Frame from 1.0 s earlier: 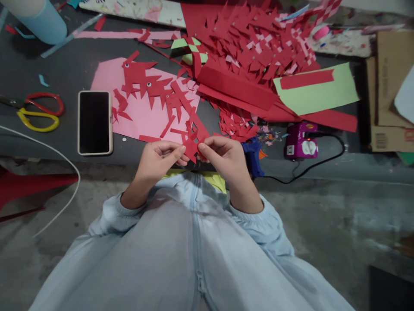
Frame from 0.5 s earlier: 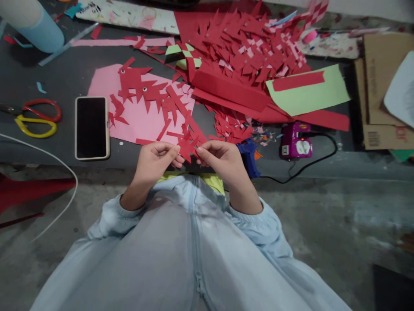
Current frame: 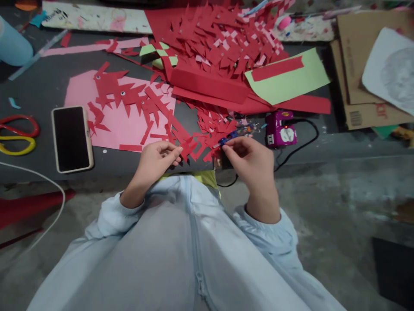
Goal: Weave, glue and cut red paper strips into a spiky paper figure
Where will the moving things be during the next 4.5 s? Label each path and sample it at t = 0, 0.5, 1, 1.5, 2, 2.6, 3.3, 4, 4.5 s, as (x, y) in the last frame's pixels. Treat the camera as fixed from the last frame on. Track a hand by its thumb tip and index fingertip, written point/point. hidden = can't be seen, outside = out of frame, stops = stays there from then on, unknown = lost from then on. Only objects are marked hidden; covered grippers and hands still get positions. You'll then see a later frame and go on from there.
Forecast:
red woven paper strip figure: (186, 145) (191, 143) stops
blue hot glue gun: (230, 139) (234, 143) (252, 142) (268, 151) (257, 158) (244, 160) (235, 161) (231, 162) (229, 163)
left hand: (187, 148)/(179, 155) (185, 144)/(179, 152) (187, 152)/(190, 145) (200, 157)/(194, 148) (194, 147)/(191, 149) (196, 151)/(192, 153) (195, 148)/(191, 152) stops
right hand: (224, 147)/(224, 148) (227, 152)/(239, 147) (243, 155)/(250, 147) (248, 160)/(248, 161) (245, 165)/(236, 168) (236, 167)/(228, 173) (227, 168)/(221, 174) (222, 170)/(228, 185) (221, 171)/(228, 184)

